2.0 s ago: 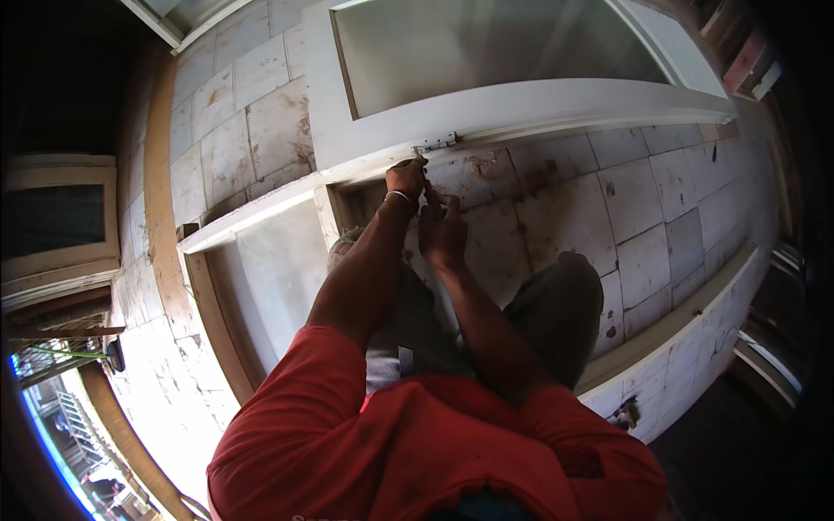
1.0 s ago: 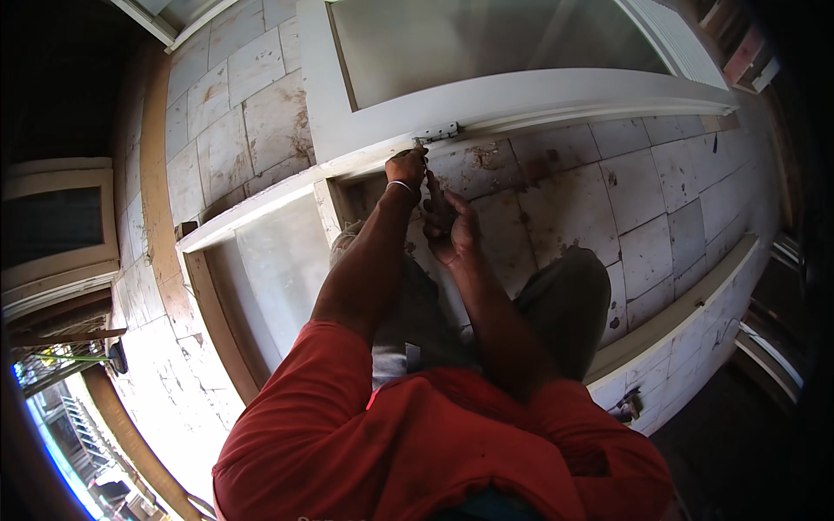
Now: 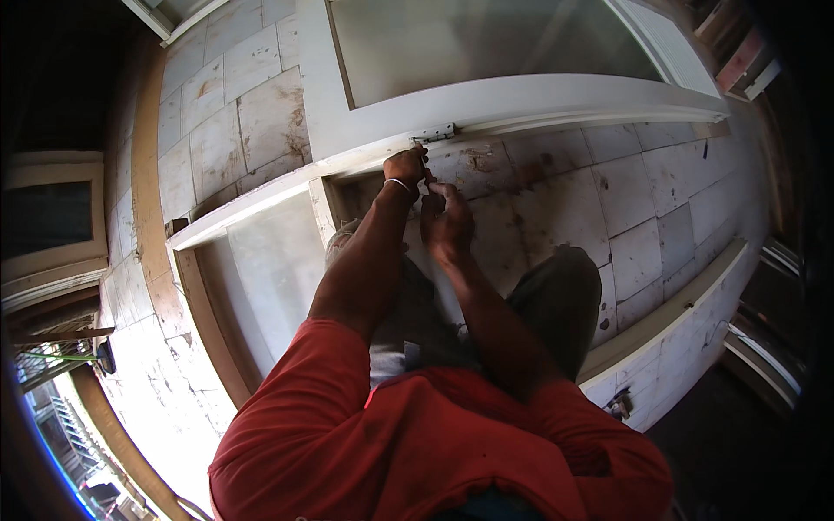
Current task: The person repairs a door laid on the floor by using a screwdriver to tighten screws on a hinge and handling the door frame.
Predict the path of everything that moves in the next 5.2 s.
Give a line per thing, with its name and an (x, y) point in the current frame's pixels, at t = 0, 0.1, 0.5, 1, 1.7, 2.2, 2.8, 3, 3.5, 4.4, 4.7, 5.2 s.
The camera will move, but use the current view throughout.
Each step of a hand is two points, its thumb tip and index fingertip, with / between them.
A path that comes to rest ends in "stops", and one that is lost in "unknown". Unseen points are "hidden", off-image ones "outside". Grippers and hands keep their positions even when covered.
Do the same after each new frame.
right hand: (430, 193)/(438, 185) (437, 195)/(430, 192) (435, 194)/(426, 191) (431, 194)/(430, 191) (445, 196)/(434, 195) (441, 198)/(435, 202) (433, 192)/(429, 192) (430, 194)/(438, 187) (436, 191)/(437, 188) (436, 197)/(445, 194) stops

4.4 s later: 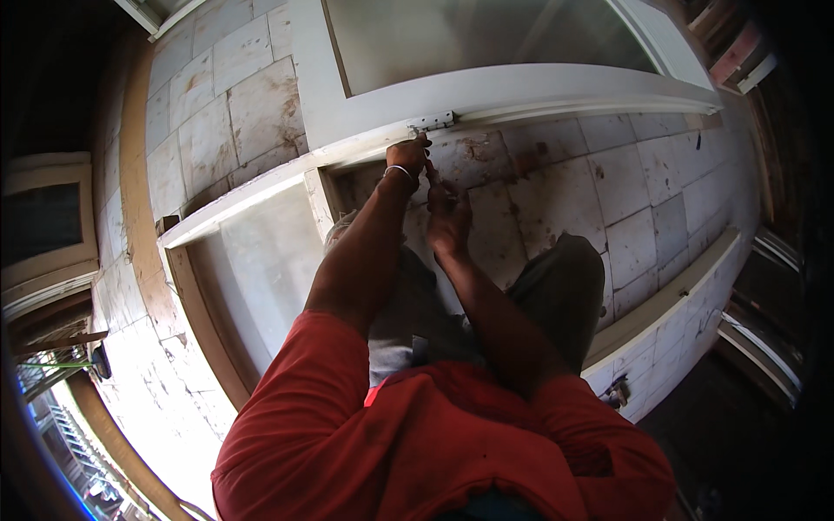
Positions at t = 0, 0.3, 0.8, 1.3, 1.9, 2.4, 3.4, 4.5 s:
left hand: (421, 133)/(430, 148) (421, 136)/(425, 148) (419, 137)/(423, 148) (421, 136)/(425, 147) (416, 133)/(423, 145) (427, 148)/(427, 144) (426, 137)/(425, 143) (424, 144)/(424, 143)

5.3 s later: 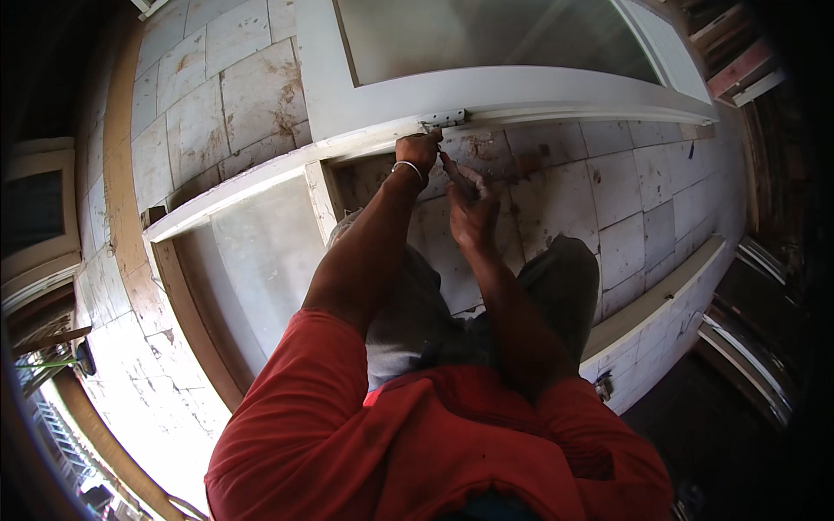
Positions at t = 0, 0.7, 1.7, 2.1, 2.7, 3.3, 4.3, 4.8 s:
right hand: (451, 183)/(456, 172) (457, 184)/(455, 178) (450, 174)/(451, 168) (446, 175)/(439, 167) (441, 176)/(450, 167) (446, 175)/(454, 160) (445, 184)/(451, 174) (446, 176)/(454, 167)

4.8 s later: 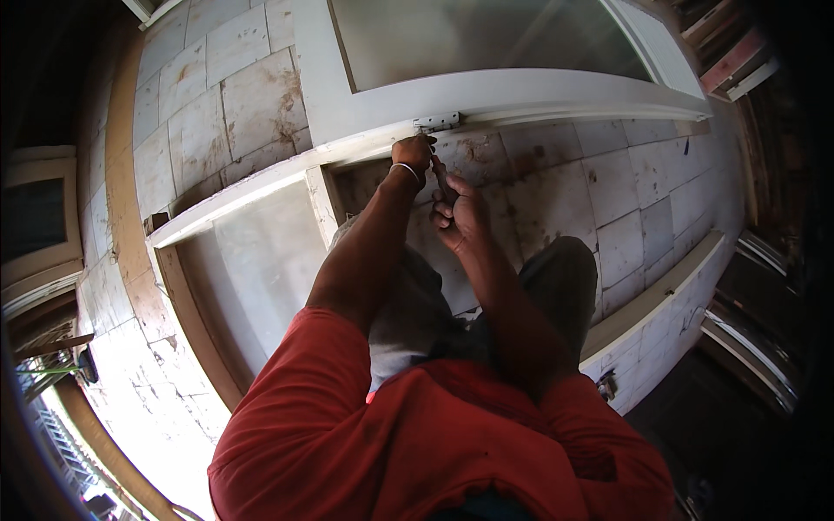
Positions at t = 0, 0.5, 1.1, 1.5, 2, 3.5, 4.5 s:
red and black handled screwdriver: (439, 172) (442, 171) (437, 174) (442, 172) (439, 173) (437, 178) (525, 175)
left hand: (429, 157)/(429, 144) (433, 141)/(433, 142) (429, 137)/(432, 150) (430, 139)/(433, 142) (426, 140)/(420, 153) (428, 147)/(426, 153) (416, 127)/(400, 128)
right hand: (441, 178)/(448, 169) (445, 183)/(453, 171) (446, 186)/(440, 186) (443, 184)/(445, 185) (448, 183)/(446, 186) (444, 181)/(442, 179) (528, 199)/(537, 180)

